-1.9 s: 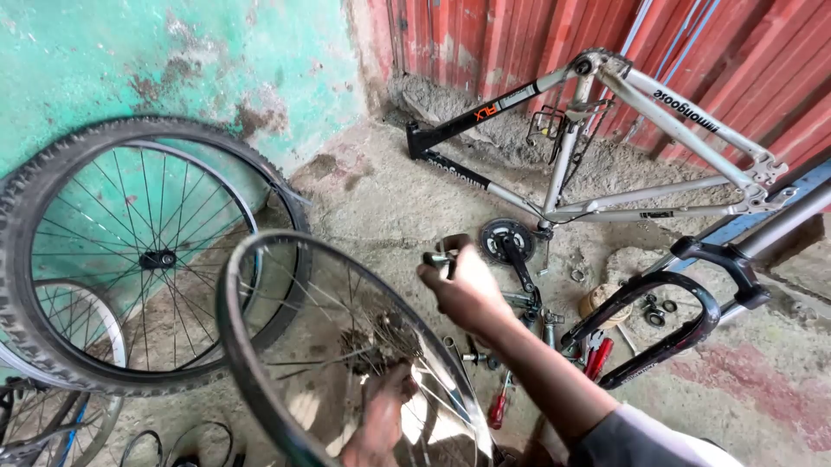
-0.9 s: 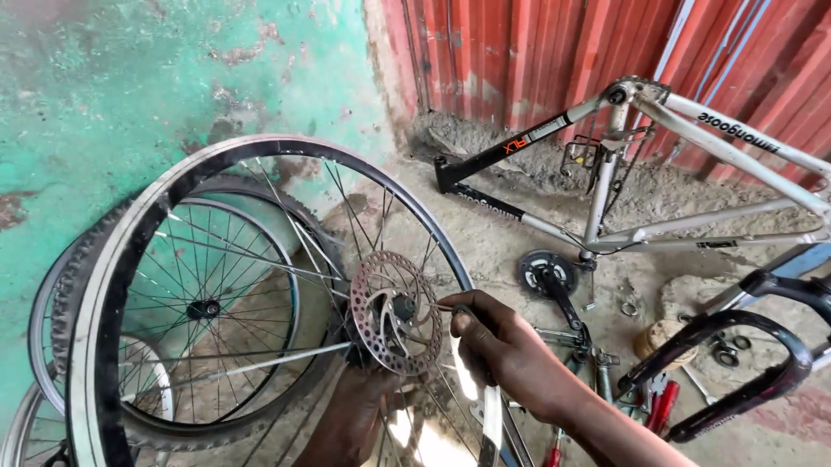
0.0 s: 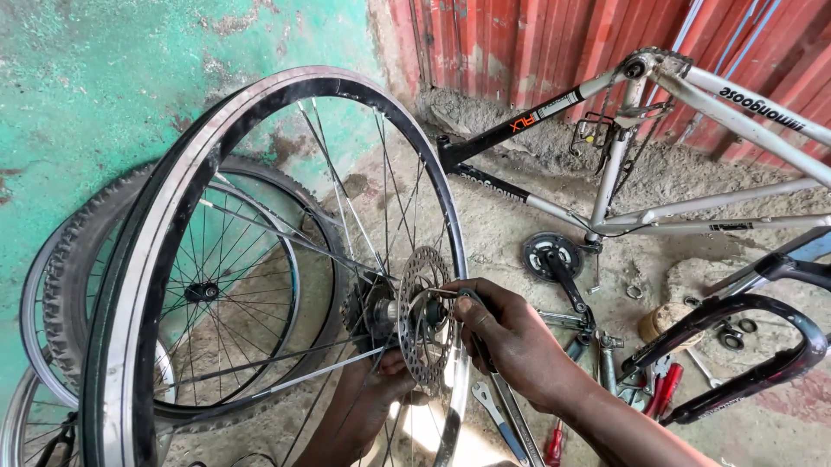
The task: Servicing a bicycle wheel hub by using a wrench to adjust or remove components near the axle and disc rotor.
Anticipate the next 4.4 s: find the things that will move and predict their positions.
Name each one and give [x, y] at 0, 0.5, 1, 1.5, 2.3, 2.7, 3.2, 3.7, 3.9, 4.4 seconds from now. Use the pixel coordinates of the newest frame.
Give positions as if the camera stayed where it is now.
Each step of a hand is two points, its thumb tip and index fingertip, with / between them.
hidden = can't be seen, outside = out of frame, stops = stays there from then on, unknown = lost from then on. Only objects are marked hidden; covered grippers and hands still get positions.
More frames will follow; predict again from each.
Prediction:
folding hex key multi-tool: [475, 327] [476, 329] [491, 346] [475, 337] [484, 324] [480, 317] [485, 310] [474, 312] [483, 327] [477, 302]
left hand: [415, 377]/[422, 355] [419, 372]/[419, 347] [418, 373]/[394, 339] [410, 381]/[416, 350] [408, 387]/[395, 364] [403, 385]/[393, 353] [399, 391]/[388, 348] [404, 377]/[386, 359] stops
right hand: [460, 300]/[440, 294] [462, 303]/[442, 303] [475, 297]/[453, 326] [462, 344]/[452, 312] [471, 348]/[472, 306] [473, 347]/[467, 287] [485, 322]/[468, 306] [463, 337]/[470, 299] [479, 299]/[475, 337] [486, 312]/[480, 280]

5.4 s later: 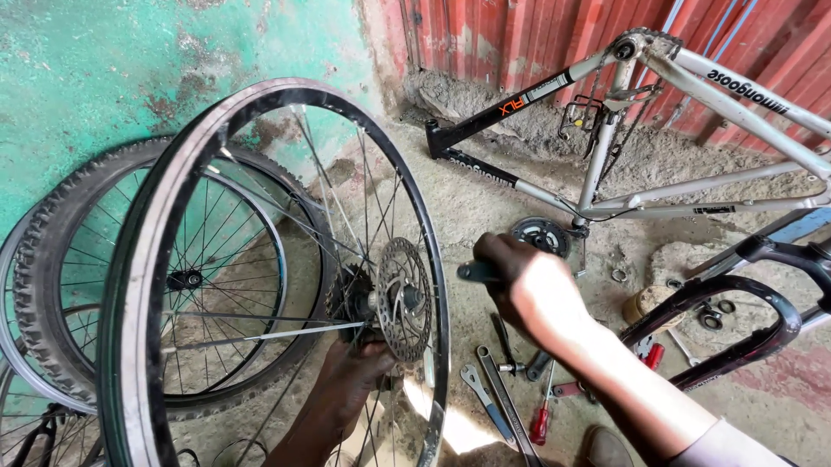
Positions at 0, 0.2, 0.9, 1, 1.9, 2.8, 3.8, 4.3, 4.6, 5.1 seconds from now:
folding hex key multi-tool: [482, 274] [476, 287] [469, 289] [469, 290] [467, 322] [483, 327] [484, 322] [487, 325] [470, 317] [471, 319]
left hand: [392, 360]/[384, 365] [385, 363]/[377, 350] [397, 361]/[376, 365] [397, 361]/[384, 357] [397, 375]/[391, 336] [394, 380]/[395, 346] [394, 377]/[385, 338] [400, 377]/[396, 344] stops
right hand: [485, 272]/[476, 260] [465, 303]/[447, 281] [460, 309]/[438, 283] [458, 309]/[440, 283] [456, 335]/[436, 310] [463, 288]/[461, 328] [469, 294]/[445, 310] [474, 296]/[446, 309] [452, 328]/[445, 310] [458, 347]/[444, 294]

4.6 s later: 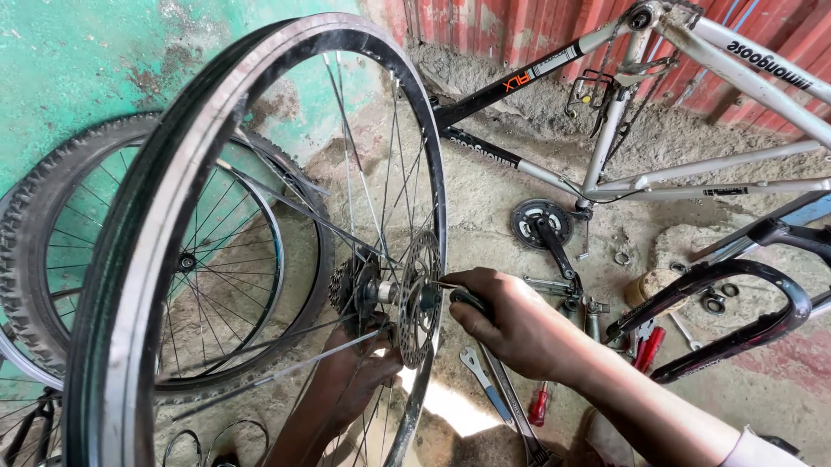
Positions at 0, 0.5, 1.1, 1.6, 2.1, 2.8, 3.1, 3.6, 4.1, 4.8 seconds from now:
bicycle wheel with disc rotor and no tire: [369, 292] [365, 289] [366, 289] [371, 296] [373, 302] [379, 301] [374, 297] [383, 302] stops
folding hex key multi-tool: [470, 301] [471, 303] [468, 312] [468, 317] [474, 315] [483, 315] [480, 302] [490, 303] [505, 327] [502, 331]
left hand: [396, 363]/[402, 329] [395, 364]/[399, 331] [388, 365]/[380, 316] [400, 364]/[398, 351] [410, 355]/[386, 357] [403, 373]/[404, 355] [400, 369]/[400, 363] [405, 367]/[381, 359] [410, 370]/[405, 370] [416, 361]/[403, 363]
right hand: [452, 313]/[444, 294] [457, 331]/[443, 277] [450, 323]/[442, 277] [466, 331]/[440, 281] [469, 330]/[441, 283] [458, 322]/[441, 296] [483, 295]/[437, 272] [471, 313]/[466, 320] [477, 291]/[476, 310] [476, 294]/[455, 301]

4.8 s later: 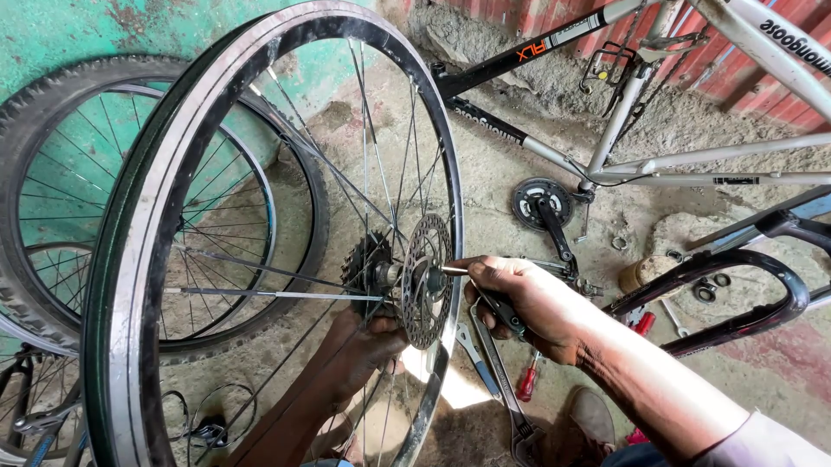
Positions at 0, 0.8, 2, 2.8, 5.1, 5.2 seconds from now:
bicycle wheel with disc rotor and no tire: [378, 275] [378, 274] [374, 268] [381, 329] [433, 231] [432, 234]
folding hex key multi-tool: [499, 309] [496, 299] [497, 278] [438, 380] [497, 282] [500, 286]
left hand: [410, 335]/[397, 336] [408, 338]/[409, 329] [392, 334]/[397, 342] [411, 329]/[422, 334] [318, 389]/[306, 398] [323, 266]/[331, 249]
right hand: [475, 269]/[453, 276] [477, 262]/[459, 279] [494, 299]/[491, 265] [417, 407]/[428, 377] [508, 294]/[519, 276] [515, 277]/[515, 284]

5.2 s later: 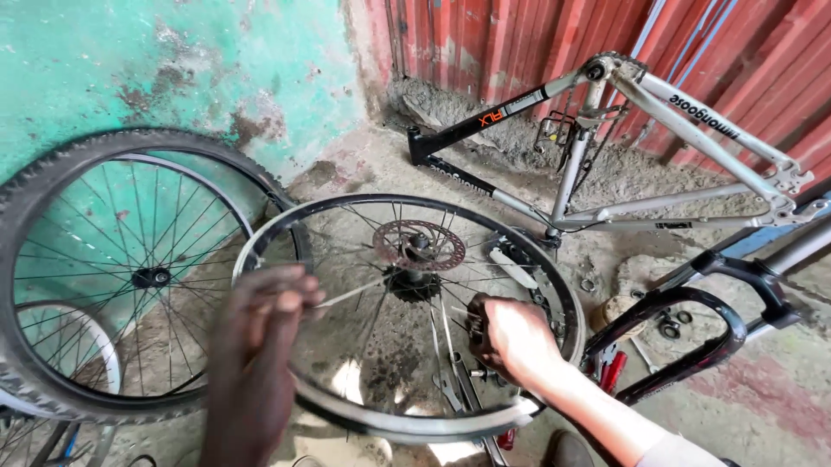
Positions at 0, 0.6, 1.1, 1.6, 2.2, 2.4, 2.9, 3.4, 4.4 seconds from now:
bicycle wheel with disc rotor and no tire: [412, 280] [375, 307] [369, 315] [365, 304] [327, 250] [324, 244] [316, 245] [304, 242] [327, 254]
folding hex key multi-tool: [478, 330] [472, 365] [465, 366] [474, 359] [492, 316] [462, 313] [441, 321] [403, 316] [423, 324]
left hand: [297, 309]/[306, 294] [383, 360]/[382, 343] [377, 366]/[389, 364] [385, 351]/[383, 354] [367, 311]/[361, 278] [352, 307]/[350, 284] [358, 301]/[349, 297] [339, 311]/[328, 294] [335, 344]/[293, 289]
right hand: [491, 321]/[492, 327] [478, 353]/[481, 354] [473, 355]/[475, 355] [481, 360]/[466, 328] [473, 298]/[489, 314] [458, 279]/[442, 268] [425, 321]/[429, 289] [390, 328]/[386, 285] [412, 298]/[388, 322]

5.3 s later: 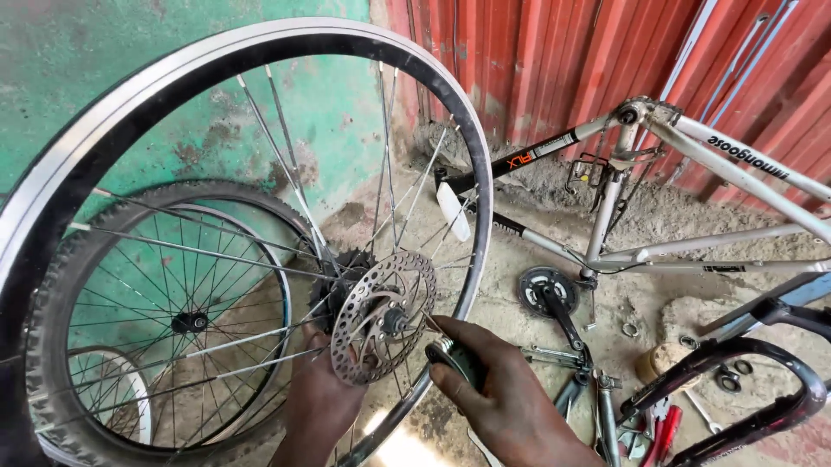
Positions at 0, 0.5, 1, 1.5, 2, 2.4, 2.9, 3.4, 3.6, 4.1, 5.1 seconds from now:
bicycle wheel with disc rotor and no tire: [355, 297] [361, 295] [368, 299] [363, 300] [368, 298] [370, 299] [371, 297] stops
folding hex key multi-tool: [456, 363] [457, 363] [459, 364] [454, 354] [455, 355] [461, 360] [478, 355] [454, 351] [466, 355] [471, 352] [463, 348]
left hand: [373, 362]/[350, 349] [379, 356]/[345, 336] [377, 358]/[343, 337] [360, 364]/[320, 331] [373, 369]/[365, 359] [386, 358]/[371, 356] [376, 357]/[351, 352] [374, 347]/[332, 325] [371, 352]/[333, 322] [361, 352]/[325, 308] [358, 361]/[352, 350]
right hand: [434, 374]/[432, 322] [445, 348]/[429, 318] [444, 369]/[439, 319] [453, 357]/[433, 314] [440, 362]/[428, 324] [448, 349]/[433, 319] [473, 326]/[435, 328] [451, 372]/[434, 308] [439, 396]/[454, 293] [453, 366]/[459, 369] [463, 360]/[450, 305]

